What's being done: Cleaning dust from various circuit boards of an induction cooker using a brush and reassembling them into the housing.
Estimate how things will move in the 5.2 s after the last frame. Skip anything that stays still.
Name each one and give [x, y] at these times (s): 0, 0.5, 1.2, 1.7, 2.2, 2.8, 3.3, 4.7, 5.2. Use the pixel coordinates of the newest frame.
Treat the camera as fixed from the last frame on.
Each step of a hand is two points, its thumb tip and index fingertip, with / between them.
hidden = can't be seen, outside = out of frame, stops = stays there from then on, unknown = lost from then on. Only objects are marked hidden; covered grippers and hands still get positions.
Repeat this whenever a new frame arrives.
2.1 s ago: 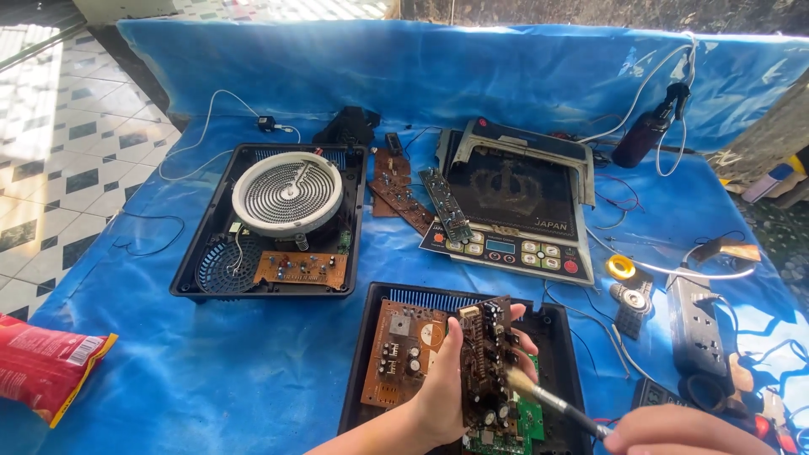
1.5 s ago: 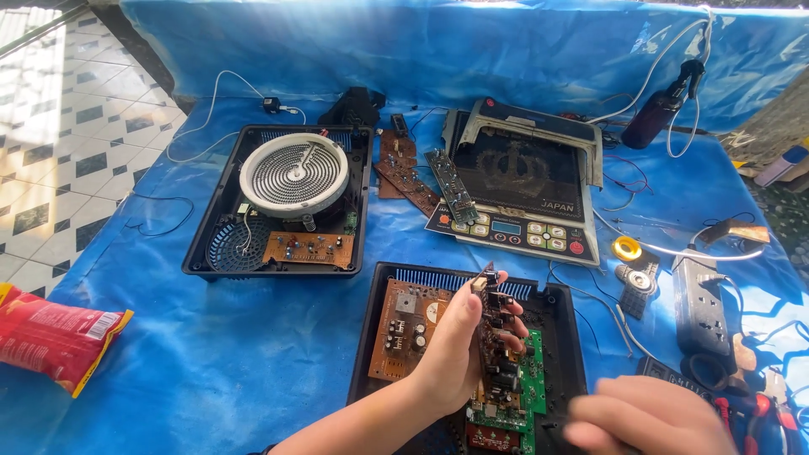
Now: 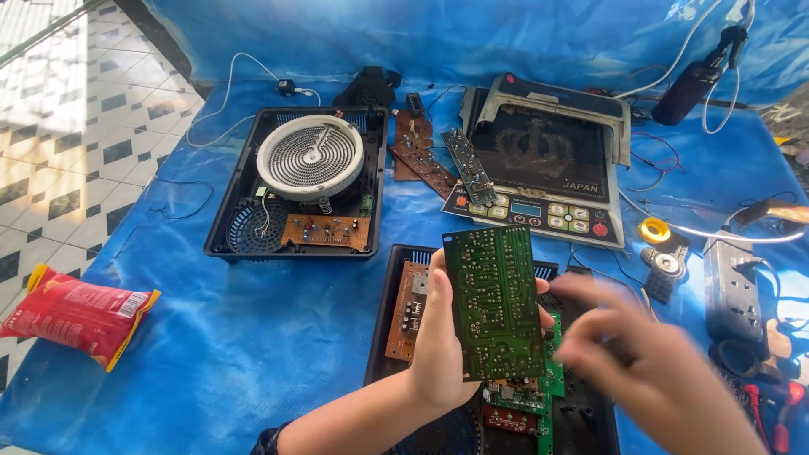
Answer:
green and brown circuit board: [494, 303] [521, 323] [499, 313] [492, 309] [482, 328] [485, 334] [501, 314] [469, 302] [503, 330]
black-handled paintbrush: hidden [596, 408] [605, 310] [591, 304] [596, 320] [589, 333] [591, 379] [633, 391] [667, 431]
left hand: [442, 271]/[490, 253] [483, 298]/[508, 275] [452, 278]/[502, 272] [435, 271]/[520, 281] [420, 283]/[516, 286] [422, 288]/[531, 305] [472, 286]/[485, 271] [426, 274]/[478, 251] [459, 290]/[510, 275]
right hand: [577, 359]/[561, 306] outside/[674, 448] [666, 374]/[626, 346] [651, 369]/[606, 332] [655, 390]/[603, 354] [641, 417]/[588, 366] outside/[567, 384] [762, 412]/[685, 395] outside

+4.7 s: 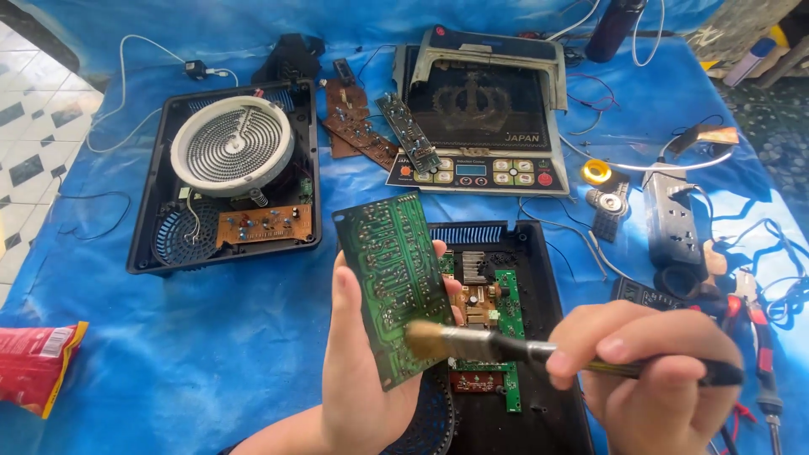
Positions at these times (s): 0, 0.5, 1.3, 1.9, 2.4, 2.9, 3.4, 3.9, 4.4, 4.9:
green and brown circuit board: [398, 288] [439, 311] [457, 306] [475, 312] [487, 316] [480, 312] [479, 309] [483, 314] [473, 312] [474, 321]
black-handled paintbrush: [569, 356] [606, 389] [553, 357] [572, 339] [575, 398] [579, 358] [577, 366] [574, 349] [600, 331] [611, 349]
left hand: [343, 267]/[403, 230] [383, 279]/[442, 250] [410, 271]/[444, 258] [434, 284]/[466, 259] [453, 289]/[484, 267] [446, 286]/[474, 263] [447, 292]/[470, 261] [443, 297]/[464, 264] [436, 306]/[453, 269] [449, 341]/[459, 296]
right hand: [690, 362]/[620, 350] [752, 439]/[747, 432] outside/[566, 443] outside/[573, 439] [597, 444]/[580, 437] [616, 428]/[582, 403] outside/[624, 437] [619, 430]/[603, 425] [722, 395]/[677, 399] [761, 384]/[671, 395]

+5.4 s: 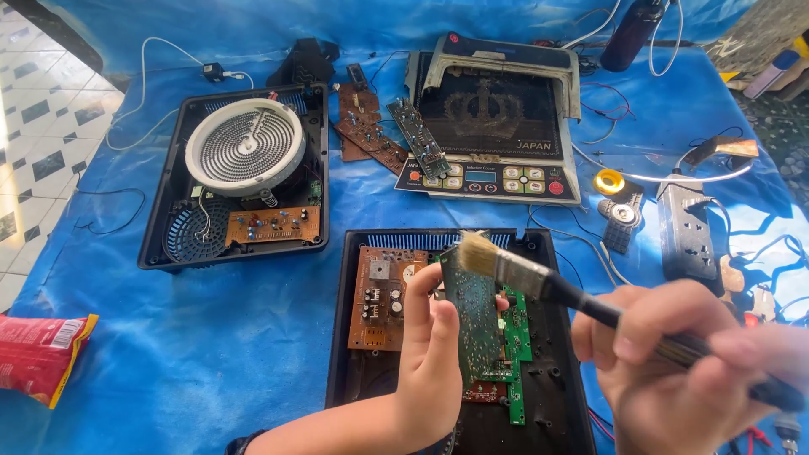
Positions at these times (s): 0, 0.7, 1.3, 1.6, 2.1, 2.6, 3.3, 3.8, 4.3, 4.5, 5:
green and brown circuit board: [471, 311] [461, 305] [463, 304] [460, 300] [460, 298] [458, 299] [461, 301] [454, 296] [451, 292] [453, 295] [441, 289]
black-handled paintbrush: [619, 321] [613, 332] [607, 343] [602, 343] [604, 289] [606, 297] [597, 305] [595, 321] [589, 331] [587, 308] [597, 312]
left hand: [440, 306]/[448, 271] [433, 314]/[438, 276] [436, 314]/[438, 278] [432, 313]/[433, 275] [432, 304]/[434, 266] [427, 308]/[424, 271] [432, 301]/[433, 265] [427, 297]/[428, 262] [424, 298]/[422, 262] [423, 302]/[418, 263] [414, 303]/[410, 263]
right hand: [731, 359]/[715, 350] [708, 345]/[688, 344] [685, 375]/[676, 375] [696, 352]/[684, 362] [664, 297]/[652, 299] [681, 297]/[670, 306] [675, 315]/[657, 321] [698, 338]/[655, 334] [690, 351]/[645, 339] [675, 339]/[636, 324] [716, 342]/[665, 320]

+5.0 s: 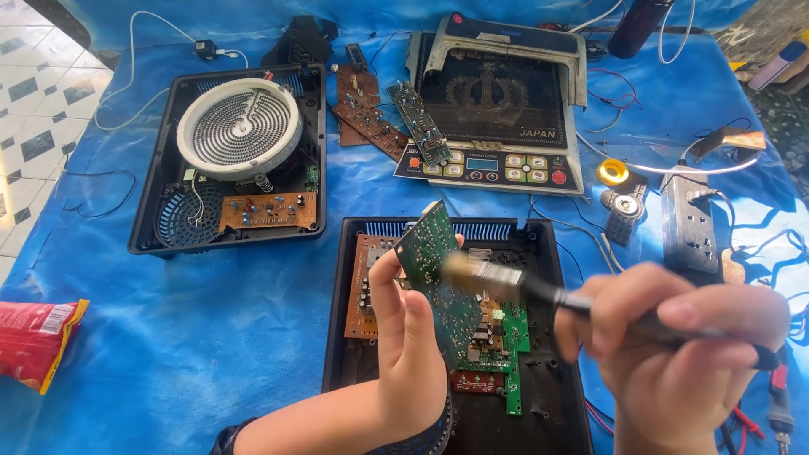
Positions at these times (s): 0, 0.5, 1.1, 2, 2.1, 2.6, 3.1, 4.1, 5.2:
green and brown circuit board: [439, 283] [426, 277] [421, 278] [421, 281] [427, 285] [418, 286] [424, 295] [425, 293] [411, 294]
black-handled paintbrush: [604, 312] [577, 357] [580, 340] [587, 364] [586, 310] [584, 367] [585, 366] [593, 354] [603, 358]
left hand: [411, 298]/[408, 256] [399, 292]/[400, 252] [394, 295]/[399, 251] [395, 296]/[400, 251] [398, 302]/[398, 258] [389, 303]/[393, 256] [396, 316]/[397, 265] [399, 314]/[396, 267] [379, 320]/[387, 263]
right hand: [732, 348]/[676, 323] [721, 406]/[657, 384] [712, 386]/[651, 372] [669, 400]/[632, 396] [651, 374]/[623, 371] [676, 416]/[641, 401] [695, 419]/[651, 414] [686, 423]/[673, 404] [711, 439]/[676, 431]

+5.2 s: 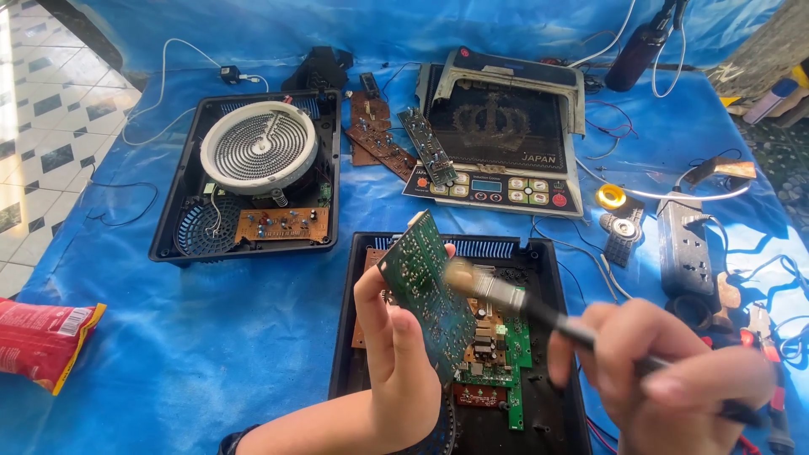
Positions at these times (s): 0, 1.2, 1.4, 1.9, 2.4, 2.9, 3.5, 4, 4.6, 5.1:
green and brown circuit board: [427, 293] [420, 290] [416, 290] [408, 288] [411, 281] [413, 282] [422, 283] [443, 300] [456, 297] [461, 300]
black-handled paintbrush: [599, 343] [578, 348] [585, 349] [577, 349] [573, 381] [564, 393] [568, 385] [576, 359] [590, 392] [553, 340]
left hand: [399, 314]/[405, 266] [398, 322]/[397, 273] [391, 321]/[390, 269] [372, 313]/[375, 259] [375, 291]/[381, 249] [373, 291]/[386, 249] [386, 292]/[401, 251] [407, 308]/[424, 265] [426, 304]/[442, 268] [416, 283]/[439, 257]
right hand: [691, 408]/[662, 404] [670, 398]/[634, 395] [661, 417]/[633, 408] [649, 394]/[606, 390] [634, 412]/[589, 404] [631, 437]/[584, 432] [676, 415]/[616, 414] outside/[642, 443] outside [594, 420]/[550, 416]

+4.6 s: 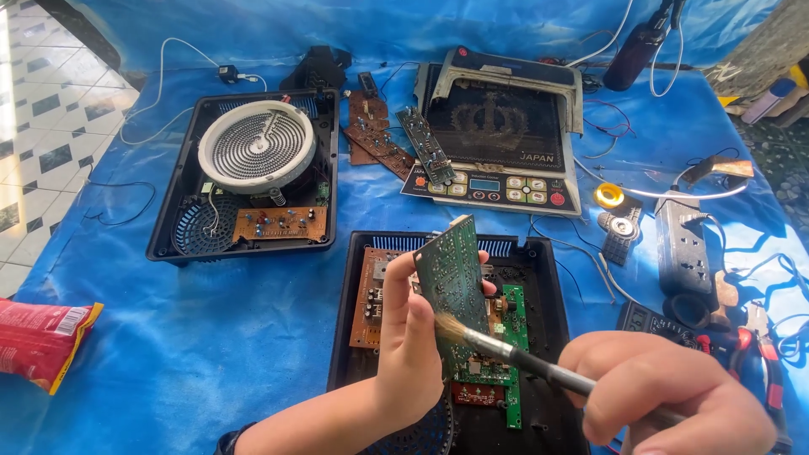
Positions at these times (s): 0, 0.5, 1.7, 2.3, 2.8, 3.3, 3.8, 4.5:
green and brown circuit board: [453, 293] [458, 297] [451, 297] [476, 307] [468, 298] [462, 288] [449, 282] [440, 315]
black-handled paintbrush: [584, 385] [547, 334] [582, 397] [582, 347] [568, 408] [558, 325] [554, 323] [543, 316]
left hand: [422, 300]/[438, 265] [412, 279]/[435, 254] [411, 278]/[435, 253] [447, 289]/[467, 267] [433, 274]/[457, 248] [440, 264]/[455, 243] [444, 259]/[430, 232] [349, 314]/[336, 246]
right hand: outside [588, 413]/[544, 409] [584, 452]/[564, 447] [600, 424]/[576, 423] outside [462, 384]/[511, 331] [482, 332]/[515, 336] [499, 308]/[485, 349]

